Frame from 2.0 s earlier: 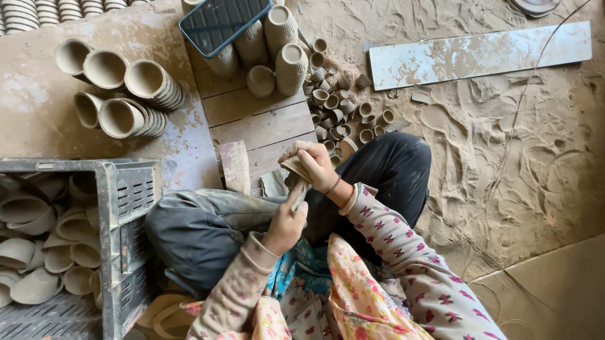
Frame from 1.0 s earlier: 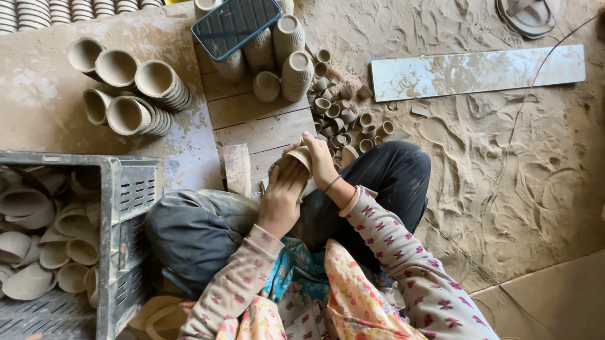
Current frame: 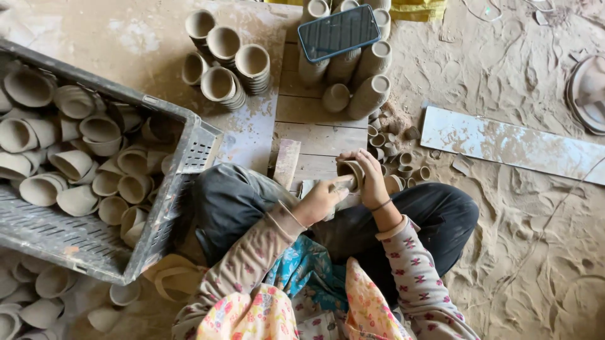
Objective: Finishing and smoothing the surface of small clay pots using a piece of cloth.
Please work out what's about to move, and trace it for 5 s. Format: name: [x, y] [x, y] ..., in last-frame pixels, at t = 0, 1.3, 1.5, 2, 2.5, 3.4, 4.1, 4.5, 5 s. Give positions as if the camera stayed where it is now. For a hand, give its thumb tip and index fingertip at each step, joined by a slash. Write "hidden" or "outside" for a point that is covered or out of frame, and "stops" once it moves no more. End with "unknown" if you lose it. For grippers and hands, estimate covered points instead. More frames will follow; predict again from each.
folded grey-beige smoothing cloth: [340, 185] [340, 187] [331, 178] [339, 180] [333, 183] [334, 184] [336, 182] [338, 183] [246, 123]
left hand: [346, 192]/[353, 179] [346, 189]/[345, 185] [341, 183]/[343, 179] [343, 202]/[351, 189] [340, 182]/[343, 172] [340, 187]/[343, 175] [340, 186]/[343, 173] [338, 186]/[342, 175] [251, 140]/[242, 107]
right hand: [360, 154]/[347, 157] [353, 151]/[335, 161] [349, 164]/[337, 159] [379, 150]/[350, 162] [350, 161]/[338, 159] [351, 156]/[338, 162] [355, 152]/[339, 158] [359, 150]/[343, 158] [365, 149]/[349, 156]

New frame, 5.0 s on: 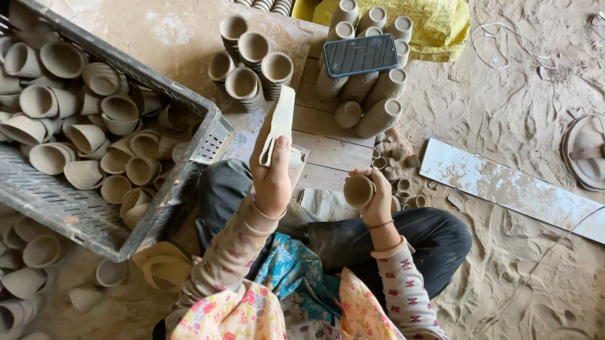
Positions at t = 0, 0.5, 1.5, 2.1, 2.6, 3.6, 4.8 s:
small ribbed clay pot: [359, 191] [354, 193] [348, 193] [343, 195] [350, 191] [350, 194] [344, 192]
folded grey-beige smoothing cloth: [280, 123] [343, 195] [336, 194] [327, 206] [334, 193] [339, 191] [337, 197]
left hand: [282, 138]/[278, 107] [351, 222]/[357, 201] [335, 214]/[353, 201] [339, 208]/[347, 207] [341, 202]/[346, 196] [337, 211]/[350, 198] [340, 216]/[350, 203]
right hand: [377, 169]/[361, 173] [368, 173]/[356, 177] [359, 177]/[346, 177] [347, 184]/[339, 181] [366, 171]/[342, 173] [365, 171]/[343, 178] [347, 181]/[342, 181]

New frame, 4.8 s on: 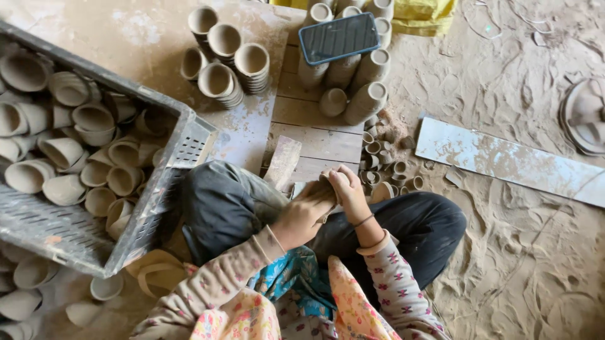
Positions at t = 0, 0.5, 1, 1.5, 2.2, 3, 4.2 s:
small ribbed clay pot: [330, 184] [334, 180] [334, 181] [342, 183] [331, 186] hidden [345, 184]
folded grey-beige smoothing cloth: [321, 191] [324, 197] [316, 180] [326, 184] [315, 182] [331, 184] [320, 167]
left hand: [327, 210]/[335, 196] [329, 205]/[337, 192] [321, 206]/[333, 182] [326, 204]/[338, 186] [320, 202]/[330, 184] [350, 210]/[361, 189] [331, 180]/[342, 158]
right hand: [332, 173]/[328, 172] [341, 164]/[332, 168] [345, 164]/[333, 170] [354, 165]/[341, 169] [334, 170]/[325, 170] [352, 175]/[337, 172] [356, 164]/[343, 160]

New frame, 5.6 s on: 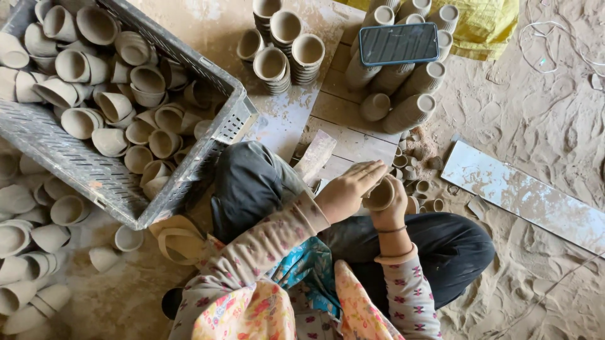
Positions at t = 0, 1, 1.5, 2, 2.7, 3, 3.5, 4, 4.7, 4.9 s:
small ribbed clay pot: [380, 195] [398, 187] [386, 191] [393, 190] [403, 189] [408, 188] [385, 175] [375, 169] stops
folded grey-beige smoothing cloth: [367, 177] [364, 185] [371, 178] [369, 172] [367, 167] [334, 172] [336, 167] [345, 169] [359, 156] [359, 161]
left hand: [364, 185]/[385, 165] [378, 207]/[390, 186] [366, 186]/[385, 164] [384, 193]/[400, 179] [385, 187]/[399, 176] [333, 175]/[353, 155] [335, 173]/[342, 155] [348, 177]/[357, 155] [356, 177]/[367, 153] [361, 189]/[378, 167]
right hand: [397, 178]/[381, 171] [404, 178]/[389, 176] [401, 175]/[385, 170] [393, 176]/[378, 167] [397, 182]/[384, 172] [427, 176]/[415, 164] [415, 178]/[397, 151] [399, 170]/[372, 158] [370, 184]/[370, 168] [370, 185]/[369, 172]

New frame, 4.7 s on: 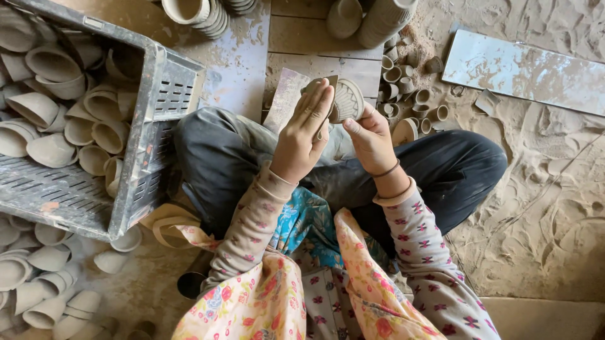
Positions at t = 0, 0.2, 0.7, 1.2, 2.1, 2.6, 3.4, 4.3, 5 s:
small ribbed clay pot: [346, 101] [349, 99] [350, 99] [340, 99] [340, 107] [346, 101] [357, 118] [349, 109] [331, 119]
folded grey-beige smoothing cloth: [321, 93] [324, 98] [325, 100] [313, 92] [318, 102] [332, 98] [335, 110] [336, 99] [326, 97]
left hand: [324, 120]/[330, 86] [336, 131]/[349, 100] [339, 123]/[348, 90] [320, 103]/[326, 78] [312, 134]/[325, 86] [324, 123]/[328, 91] [345, 126]/[348, 104] [337, 114]/[337, 88] [326, 99]/[329, 87]
right hand: [346, 120]/[343, 99] [347, 119]/[344, 103] [346, 116]/[344, 102] [343, 119]/[342, 105] [352, 118]/[338, 92] [353, 111]/[343, 97] [342, 122]/[344, 116] [342, 123]/[344, 113] [328, 132]/[332, 125]

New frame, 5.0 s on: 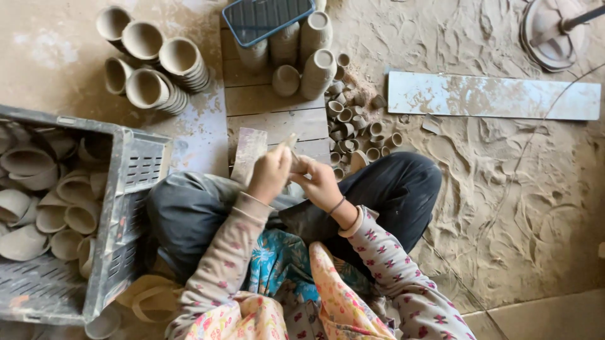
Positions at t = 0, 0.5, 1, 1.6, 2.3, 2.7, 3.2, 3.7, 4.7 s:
small ribbed clay pot: [297, 163] [295, 160] [293, 159] [292, 158] [298, 150] [300, 149] [302, 162] [303, 165] [293, 153]
folded grey-beige smoothing cloth: [287, 146] [289, 149] [302, 152] [279, 141] [278, 146] [284, 140] [287, 147] [292, 151] [272, 144]
left hand: [287, 148]/[289, 139] [283, 153]/[287, 137] [307, 169]/[309, 148] [272, 159]/[270, 144] [271, 155]/[281, 163] [280, 160]/[284, 140] [291, 160]/[290, 143] [295, 163]/[292, 147] [262, 152]/[275, 158]
right hand: [296, 175]/[298, 168] [289, 170]/[287, 161] [295, 170]/[296, 165] [297, 173]/[292, 161] [300, 169]/[300, 146] [301, 167]/[299, 150] [299, 167]/[304, 164] [299, 172]/[303, 167] [298, 170]/[295, 153]

